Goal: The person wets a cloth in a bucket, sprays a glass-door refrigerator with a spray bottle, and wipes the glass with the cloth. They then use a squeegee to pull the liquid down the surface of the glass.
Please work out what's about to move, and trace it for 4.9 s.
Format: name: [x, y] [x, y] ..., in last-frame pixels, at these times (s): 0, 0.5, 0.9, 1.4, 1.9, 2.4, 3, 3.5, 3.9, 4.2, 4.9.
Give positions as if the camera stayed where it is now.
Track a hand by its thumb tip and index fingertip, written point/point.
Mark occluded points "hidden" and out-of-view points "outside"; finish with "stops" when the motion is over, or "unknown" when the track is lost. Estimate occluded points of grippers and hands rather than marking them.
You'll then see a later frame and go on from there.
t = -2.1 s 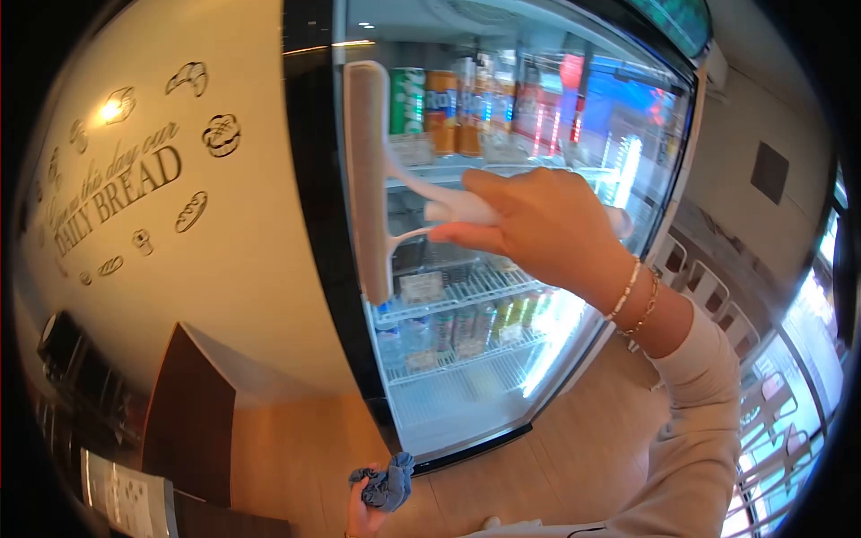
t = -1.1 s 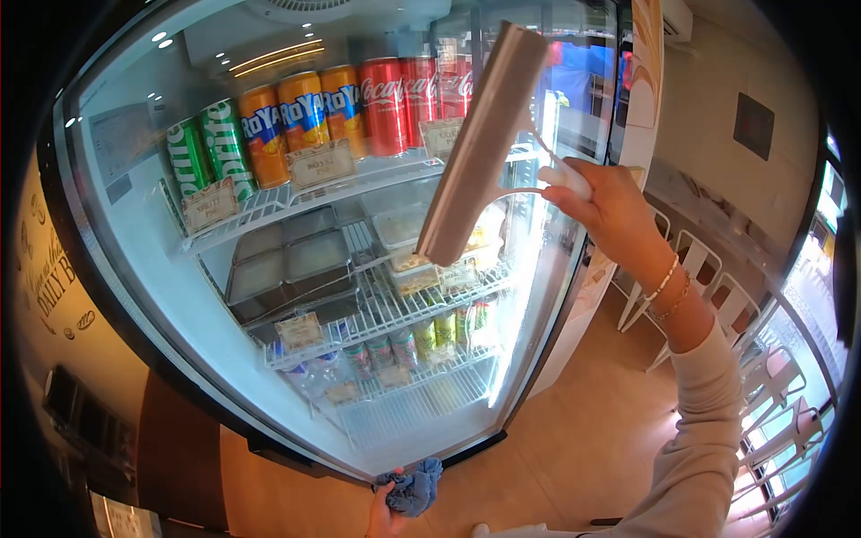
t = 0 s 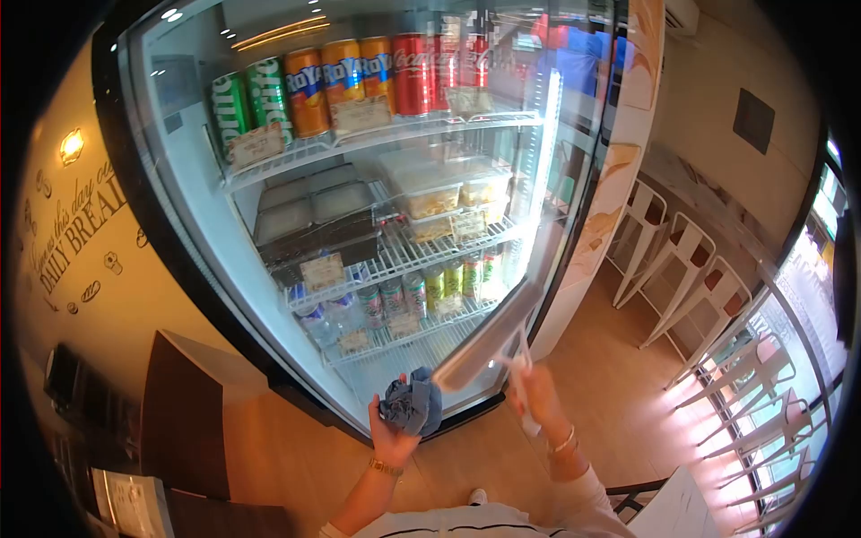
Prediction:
white squeegee: [498, 347] [423, 429] [380, 343] [262, 311] [302, 286] [316, 447] [259, 309] [296, 279] [381, 250] [481, 216] [517, 304]
blue cloth: [412, 405] [410, 374] [320, 471] [299, 491] [331, 459] [262, 429] [302, 472] [311, 466] [342, 446] [389, 425] [430, 416]
left hand: [380, 393]/[404, 375] [403, 375]/[420, 360] [304, 464]/[314, 455] [283, 487]/[293, 479] [310, 453]/[325, 445] [256, 430]/[261, 405] [293, 469]/[298, 455] [301, 461]/[307, 450] [334, 443]/[337, 432] [382, 421]/[385, 412] [419, 410]/[424, 398]
right hand: [520, 366]/[514, 388] [445, 449]/[455, 456] [394, 386]/[418, 358] [287, 344]/[325, 315] [321, 335]/[366, 300] [346, 468]/[370, 425] [289, 347]/[318, 306] [319, 321]/[365, 290] [400, 293]/[445, 265] [493, 254]/[525, 243] [517, 319]/[514, 338]

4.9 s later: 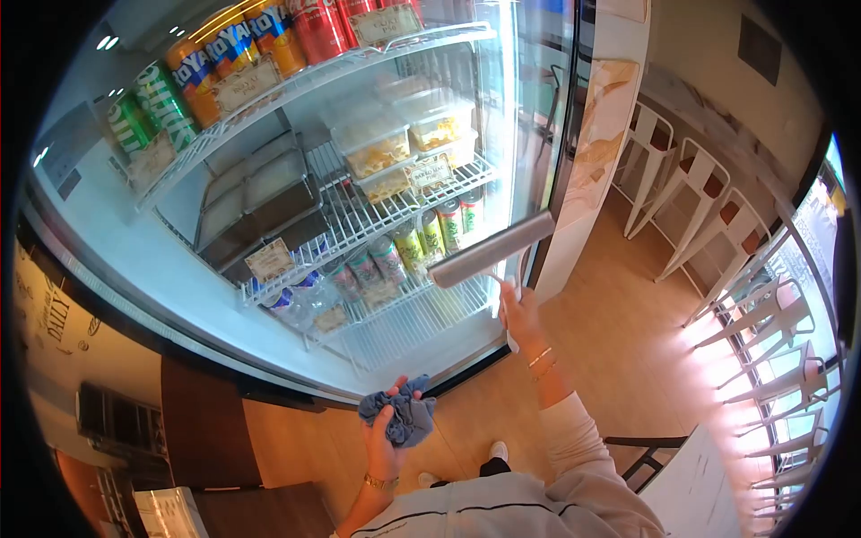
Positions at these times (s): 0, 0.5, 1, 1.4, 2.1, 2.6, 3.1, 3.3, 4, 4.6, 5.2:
white squeegee: [500, 262] [397, 436] [367, 444] [222, 360] [177, 298] [335, 181] [506, 154] [513, 198] [416, 423] [366, 432] [257, 376]
blue cloth: [401, 413] [363, 403] [327, 430] [300, 494] [299, 476] [339, 442] [394, 415] [404, 416] [378, 409] [336, 486] [292, 501]
left hand: [387, 408]/[393, 391] [343, 399]/[360, 381] [329, 434]/[339, 418] [284, 490]/[293, 480] [284, 471]/[295, 463] [320, 437]/[334, 430] [375, 411]/[392, 404] [385, 412]/[402, 406] [354, 404]/[373, 390] [314, 471]/[327, 457] [272, 496]/[279, 485]
right hand: [501, 281]/[502, 303] [423, 448]/[446, 456] [387, 460]/[411, 459] [248, 407]/[268, 365] [201, 350]/[240, 309] [352, 243]/[415, 210] [518, 191]/[536, 204] [516, 225]/[524, 249] [440, 437]/[454, 455] [383, 447]/[400, 445] [275, 402]/[286, 372]

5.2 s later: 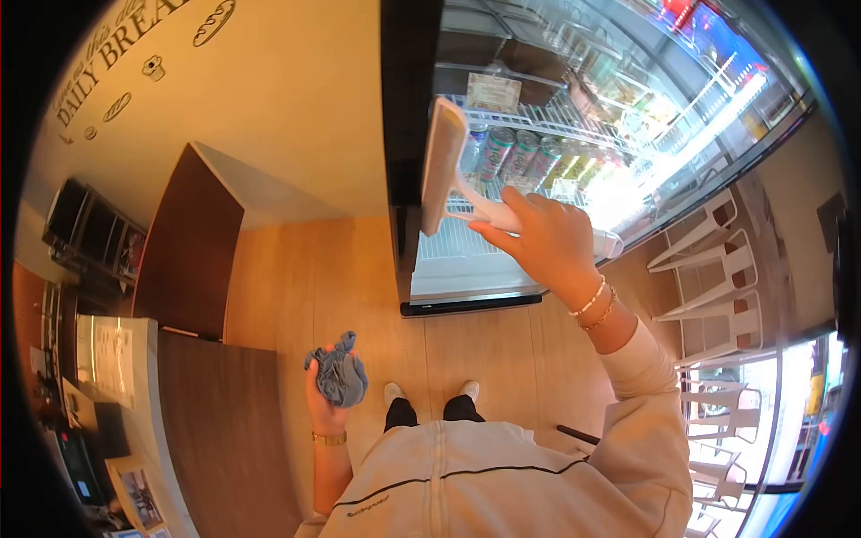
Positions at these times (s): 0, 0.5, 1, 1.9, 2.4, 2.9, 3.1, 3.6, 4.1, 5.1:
white squeegee: [463, 190] [521, 188] [626, 190] [599, 258] [550, 343] [513, 337] [521, 285] [451, 239] [505, 224] [605, 252]
blue cloth: [339, 373] [370, 345] [446, 322] [528, 319] [509, 308] [492, 338] [415, 357] [363, 387] [400, 348] [522, 319]
left hand: [311, 361]/[329, 347] [344, 332]/[364, 321] [422, 303]/[442, 297] [515, 299]/[528, 300] [493, 290]/[511, 286] [480, 317]/[500, 319] [393, 339]/[417, 335] [338, 373]/[358, 368] [375, 332]/[397, 331] [510, 299]/[519, 308]
right hand: [480, 229]/[510, 202] [534, 226]/[567, 220] [630, 223]/[649, 223] [599, 272]/[597, 286] [573, 348]/[563, 375] [530, 352]/[529, 378] [525, 317]/[537, 318] [461, 263]/[485, 249] [514, 250]/[538, 241] [603, 265]/[608, 264]

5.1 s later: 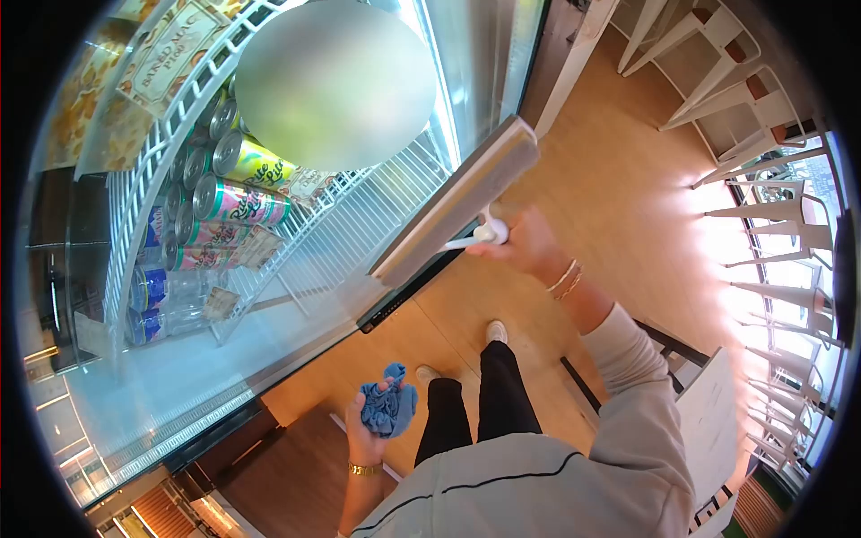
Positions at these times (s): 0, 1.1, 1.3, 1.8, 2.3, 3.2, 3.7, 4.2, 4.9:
white squeegee: [467, 213] [425, 467] [395, 511] [383, 517] [358, 430] [289, 377] [371, 297] [466, 222] [466, 251]
blue cloth: [389, 403] [394, 443] [413, 483] [370, 487] [354, 493] [340, 464] [374, 434] [403, 409] [394, 415]
left hand: [355, 395]/[381, 388] [378, 443]/[395, 426] [375, 478]/[397, 468] [358, 491]/[367, 477] [335, 489]/[345, 480] [323, 460]/[333, 452] [353, 430]/[368, 421] [382, 403]/[398, 394] [375, 414]/[386, 401]
right hand: [468, 253]/[488, 226] [442, 485]/[440, 472] [417, 526]/[417, 514] [401, 527]/[409, 524] [375, 452]/[378, 436] [305, 391]/[312, 375] [388, 319]/[407, 288] [466, 255]/[484, 232] [469, 265]/[474, 276]

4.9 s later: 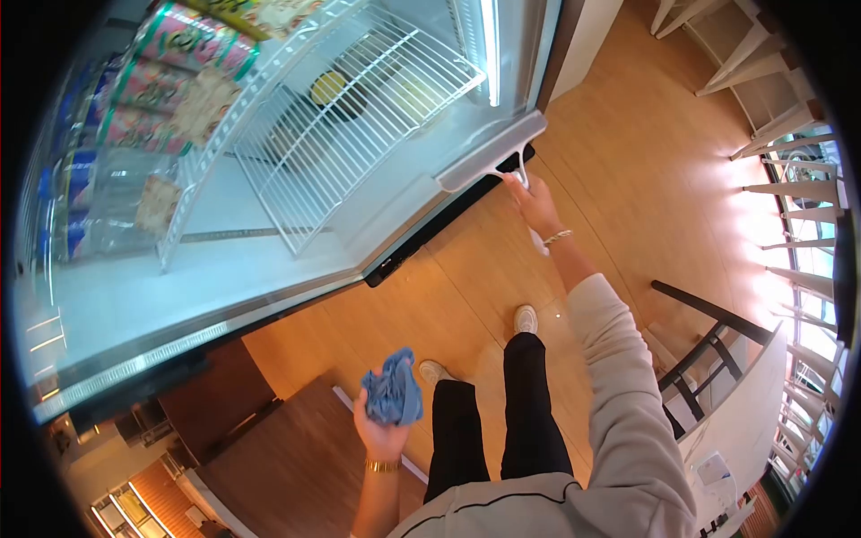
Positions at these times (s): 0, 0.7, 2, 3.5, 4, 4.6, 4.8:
white squeegee: [502, 161] [423, 428] [278, 311] [493, 166] [472, 328] [422, 365] [369, 320]
blue cloth: [391, 390] [413, 378] [357, 439] [439, 368] [415, 344] [381, 406] [350, 423]
left hand: [363, 388]/[380, 369] [393, 379]/[414, 362] [335, 431]/[352, 422] [412, 359]/[431, 353] [391, 339]/[414, 322] [357, 394]/[377, 386] [330, 417]/[345, 407]
right hand: [506, 178]/[511, 197] [434, 441]/[452, 453] [302, 318]/[303, 292] [493, 181]/[503, 192] [486, 340]/[497, 357] [430, 376]/[445, 388] [375, 344]/[387, 328]

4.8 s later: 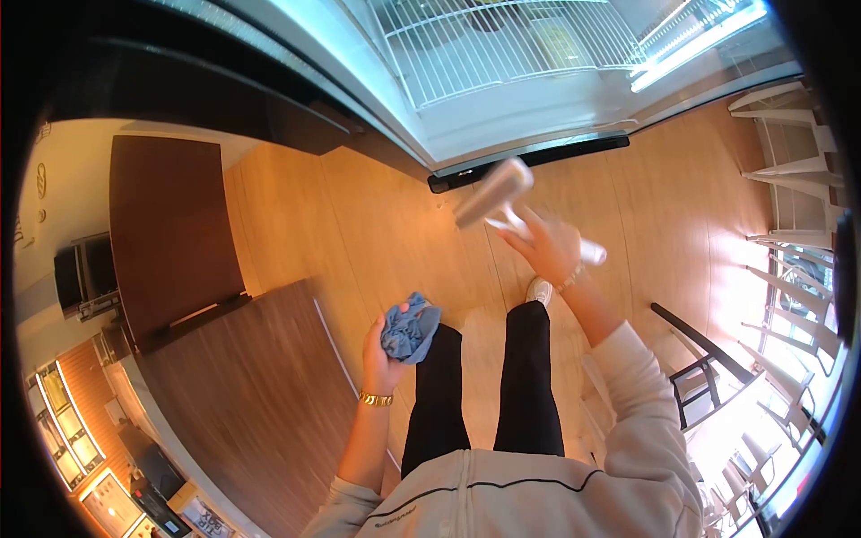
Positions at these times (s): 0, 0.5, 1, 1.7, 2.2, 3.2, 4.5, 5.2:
white squeegee: [504, 206] [440, 173] [512, 149] [624, 142] [609, 148] [530, 316] [454, 184] [471, 177]
blue cloth: [409, 330] [412, 342] [424, 321] [522, 276] [554, 262] [536, 274] [411, 336] [414, 338]
left hand: [383, 316]/[408, 307] [383, 329]/[405, 321] [396, 306]/[419, 300] [499, 257]/[515, 259] [533, 241]/[549, 244] [521, 261]/[537, 262] [387, 326]/[406, 320] [392, 328]/[408, 322]
right hand: [503, 234]/[519, 222] [454, 187]/[474, 178] [523, 165]/[547, 155] [618, 155]/[626, 155] [609, 157]/[602, 168] [544, 322]/[549, 346] [466, 197]/[473, 187] [490, 187]/[501, 176]

